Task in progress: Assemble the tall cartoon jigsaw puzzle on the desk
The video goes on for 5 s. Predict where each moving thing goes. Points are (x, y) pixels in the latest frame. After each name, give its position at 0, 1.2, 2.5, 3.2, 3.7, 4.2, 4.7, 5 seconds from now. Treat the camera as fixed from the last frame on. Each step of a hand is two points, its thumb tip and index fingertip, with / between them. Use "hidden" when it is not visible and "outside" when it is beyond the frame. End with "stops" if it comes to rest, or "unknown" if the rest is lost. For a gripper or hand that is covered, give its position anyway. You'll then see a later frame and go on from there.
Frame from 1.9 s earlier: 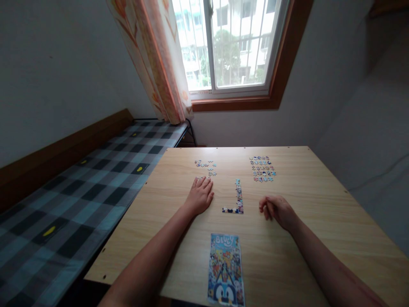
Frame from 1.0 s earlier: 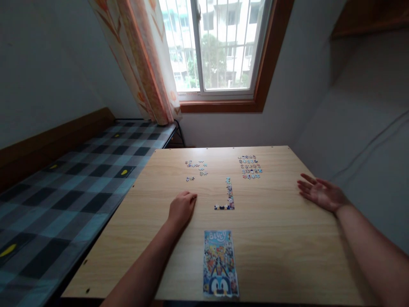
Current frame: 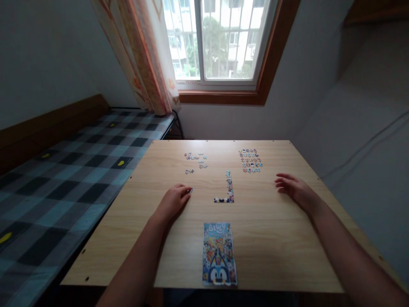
dark purple corner puzzle piece: (191, 189) (213, 200) stops
left hand: (189, 194)/(193, 191) (212, 201)/(213, 201) (211, 197)/(213, 197) (189, 181)/(180, 172) (188, 179)/(178, 171) (156, 175)/(143, 170) (133, 173)/(128, 168) (143, 170)/(131, 169)
right hand: (282, 180)/(278, 176) (222, 202)/(217, 202) (241, 179)/(236, 177) (237, 184)/(234, 181) (236, 196)/(236, 178) (278, 193)/(285, 176) (302, 185)/(312, 175) unknown

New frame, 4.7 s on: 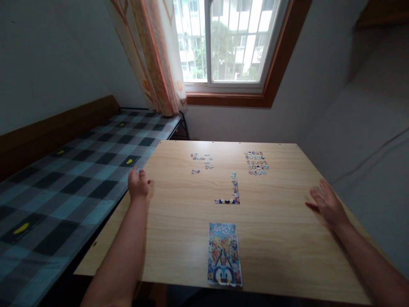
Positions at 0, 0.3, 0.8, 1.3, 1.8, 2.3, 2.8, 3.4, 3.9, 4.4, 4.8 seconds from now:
left hand: (142, 170)/(137, 165) (151, 168)/(140, 166) (155, 174)/(153, 172) (170, 171)/(164, 165) (180, 163)/(173, 158) (177, 158)/(171, 154) (175, 156)/(170, 156) (178, 157)/(171, 158) (178, 158)/(169, 155) (175, 159)/(170, 158) (171, 160)/(170, 159)

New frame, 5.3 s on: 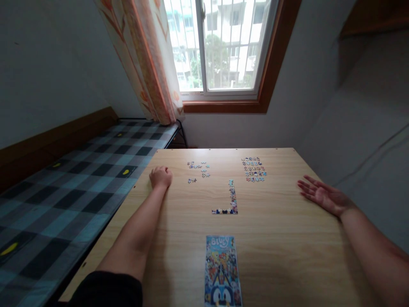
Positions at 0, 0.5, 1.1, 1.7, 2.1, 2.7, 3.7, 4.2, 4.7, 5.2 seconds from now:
light blue edge puzzle piece: (203, 164) (203, 164) (203, 164) (203, 164) (203, 164) (203, 162) (228, 179) stops
left hand: (167, 171)/(167, 169) (171, 169)/(172, 168) (195, 159)/(196, 158) (196, 159)/(197, 159) (201, 160)/(201, 158) (203, 164)/(203, 163) (226, 179)/(226, 179) (226, 179)/(226, 179) (212, 160)/(212, 160) (196, 160)/(197, 160)
right hand: (314, 183)/(304, 176) (316, 185)/(310, 187) (244, 190)/(248, 197) (238, 181)/(238, 188) (238, 181)/(238, 188) (237, 180)/(238, 188) (234, 184)/(229, 181) (234, 184)/(230, 181) stops

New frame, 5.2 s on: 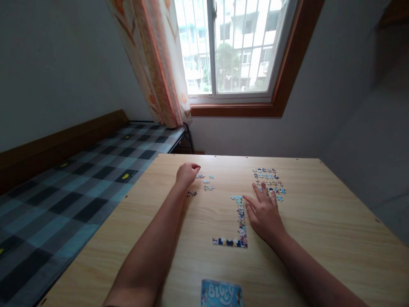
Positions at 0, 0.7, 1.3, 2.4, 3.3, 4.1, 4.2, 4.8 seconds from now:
pale blue and white puzzle piece: hidden hidden hidden hidden (194, 174) (230, 195) stops
left hand: (199, 168)/(200, 168) (195, 168)/(197, 167) (180, 156)/(181, 155) (196, 177)/(197, 174) (192, 179)/(192, 178) (228, 195)/(228, 194) stops
right hand: (247, 203)/(242, 197) (248, 205)/(241, 199) (245, 207)/(237, 195) (243, 202)/(237, 194) (242, 202)/(237, 196) stops

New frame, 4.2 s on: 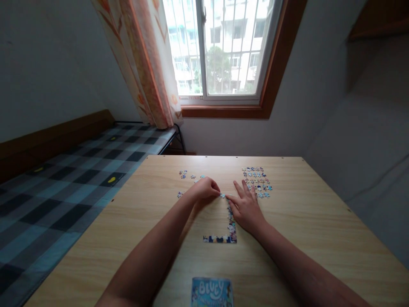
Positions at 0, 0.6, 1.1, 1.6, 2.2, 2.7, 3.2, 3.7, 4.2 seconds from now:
light blue edge puzzle piece: (197, 183) (197, 183) (197, 183) (197, 183) (197, 183) (197, 182) (199, 178) (216, 194) (216, 195)
left hand: (219, 195)/(219, 195) (219, 195)/(219, 195) (218, 196)/(219, 195) (216, 188)/(216, 188) (191, 180)/(193, 179) (194, 185)/(197, 182) (196, 181)/(197, 180) (214, 195)/(215, 193) (212, 195)/(214, 194)

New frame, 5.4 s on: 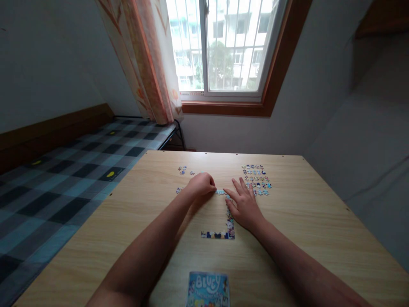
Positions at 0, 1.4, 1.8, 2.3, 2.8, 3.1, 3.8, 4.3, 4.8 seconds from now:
sky blue puzzle piece: hidden (202, 173) (205, 173) (209, 186) (209, 190) stops
left hand: (214, 189)/(214, 190) (201, 173)/(202, 172) (203, 173)/(203, 173) (208, 187)/(211, 184) (209, 191)/(211, 188) (209, 191)/(211, 188) stops

